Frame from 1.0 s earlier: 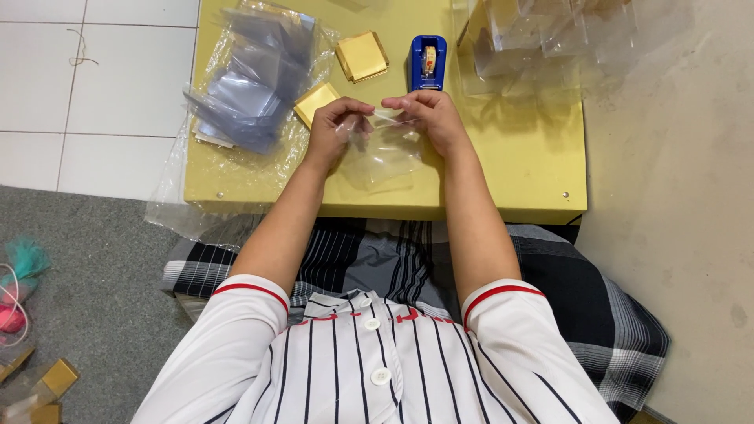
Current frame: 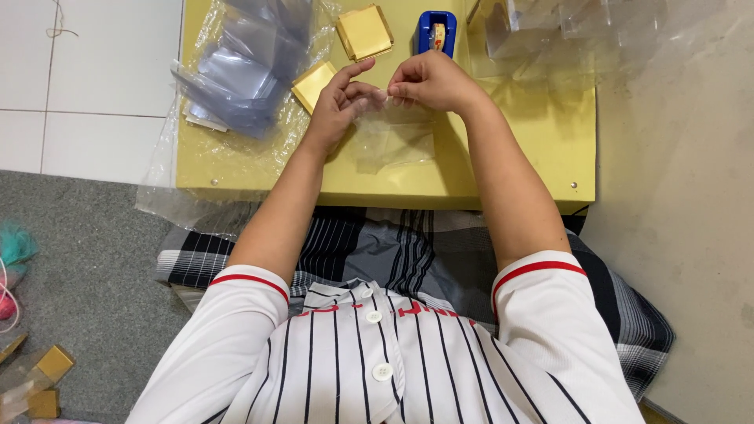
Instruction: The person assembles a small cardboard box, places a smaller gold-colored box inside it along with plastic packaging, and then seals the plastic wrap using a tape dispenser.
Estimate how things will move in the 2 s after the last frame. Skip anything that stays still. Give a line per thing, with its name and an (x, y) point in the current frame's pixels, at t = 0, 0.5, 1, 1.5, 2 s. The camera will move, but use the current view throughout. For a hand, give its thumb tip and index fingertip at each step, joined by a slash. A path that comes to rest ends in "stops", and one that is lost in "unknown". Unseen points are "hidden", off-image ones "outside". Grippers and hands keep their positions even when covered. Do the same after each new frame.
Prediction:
left hand: (372, 100)/(372, 63) (384, 105)/(376, 99) (380, 107)/(371, 101) (380, 105)/(368, 100) (372, 98)/(359, 96)
right hand: (388, 90)/(391, 97) (386, 103)/(388, 108) (383, 106)/(412, 103) (384, 95)/(414, 104) (382, 77)/(411, 90)

